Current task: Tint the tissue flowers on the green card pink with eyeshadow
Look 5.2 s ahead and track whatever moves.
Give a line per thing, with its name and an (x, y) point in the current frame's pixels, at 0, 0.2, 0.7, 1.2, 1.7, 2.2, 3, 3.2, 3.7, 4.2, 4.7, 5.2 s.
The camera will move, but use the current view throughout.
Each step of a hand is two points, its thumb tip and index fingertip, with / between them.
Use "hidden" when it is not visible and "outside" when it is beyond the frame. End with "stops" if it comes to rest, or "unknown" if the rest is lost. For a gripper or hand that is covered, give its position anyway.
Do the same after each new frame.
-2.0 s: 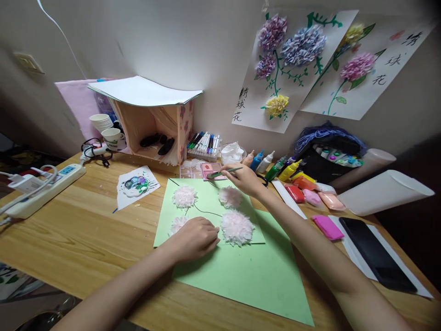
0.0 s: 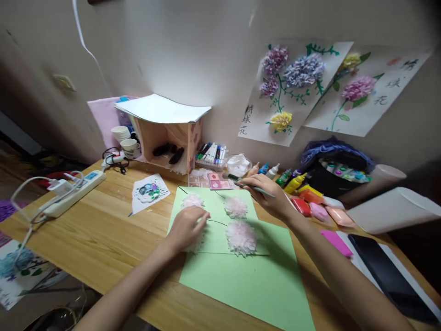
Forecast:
green-handled makeup brush: (252, 187) (253, 175) (320, 209) (434, 243) (376, 214) (328, 192) (314, 190) (319, 192) (309, 190) (294, 189) (169, 202) (119, 206)
pink eyeshadow palette: (218, 181) (218, 181) (218, 181) (218, 181) (218, 181) (217, 182) (209, 183) (209, 183) (218, 183) (206, 183) (93, 209) (111, 201)
green card with tissue flowers: (216, 221) (213, 223) (212, 221) (270, 239) (264, 242) stops
right hand: (247, 188)/(240, 185) (248, 177)/(241, 175) (328, 212)/(315, 206) outside/(418, 235) (378, 215)/(361, 208) (328, 194)/(314, 191) (314, 190)/(303, 188) (317, 192)/(307, 189) (310, 191)/(298, 189) (300, 188)/(288, 187) (173, 204)/(163, 206) (120, 215)/(117, 216)

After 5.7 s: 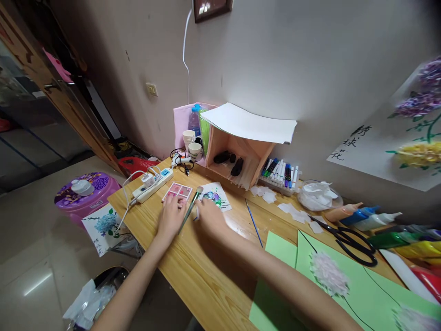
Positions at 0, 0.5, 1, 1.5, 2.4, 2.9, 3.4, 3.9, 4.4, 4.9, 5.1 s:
green card with tissue flowers: (358, 296) (358, 296) (358, 296) (358, 296) (358, 296) (358, 296) (356, 313) (341, 284) (336, 274) (327, 256) (327, 256)
small flower-shaped paint palette: (212, 198) (212, 198) (212, 198) (212, 198) (212, 198) (228, 209) (257, 214) (266, 212) (266, 218) (273, 226) (276, 228)
paint-stained white paper: (214, 197) (211, 202) (220, 208) (228, 212) (234, 208) stops
thin blue paintbrush: (254, 223) (254, 223) (254, 223) (254, 220) (255, 214) (400, 259) outside outside outside (416, 261) (398, 270)
thin blue paintbrush: hidden hidden (198, 215) (205, 204) (215, 204) (219, 208) stops
left hand: (184, 201)/(183, 199) (191, 205)/(189, 203) (192, 217)/(191, 219) (189, 214)/(189, 215) (206, 213)/(202, 213) (217, 208)/(215, 212) (253, 216)/(243, 216) (264, 213)/(253, 211) (261, 215)/(253, 213) (275, 220)/(264, 219) (274, 220)/(265, 221)
right hand: (204, 206)/(197, 203) (228, 197)/(229, 204) (238, 208)/(239, 214) (247, 215)/(248, 219) (261, 225)/(260, 226) (403, 273)/(407, 287) outside outside unknown

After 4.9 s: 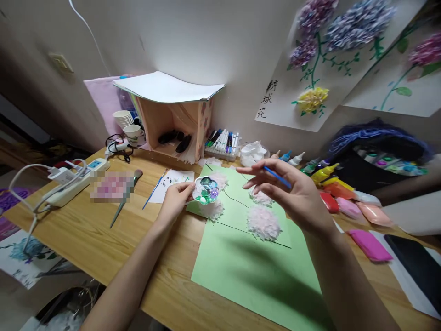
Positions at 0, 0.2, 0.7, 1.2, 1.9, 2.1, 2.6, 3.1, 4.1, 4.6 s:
thin blue paintbrush: (277, 177) (271, 189) (245, 196) (243, 197) (241, 196) stops
right hand: (260, 181)/(252, 172) (249, 181)/(233, 188) (229, 192)/(226, 205) (224, 194)/(222, 204) stops

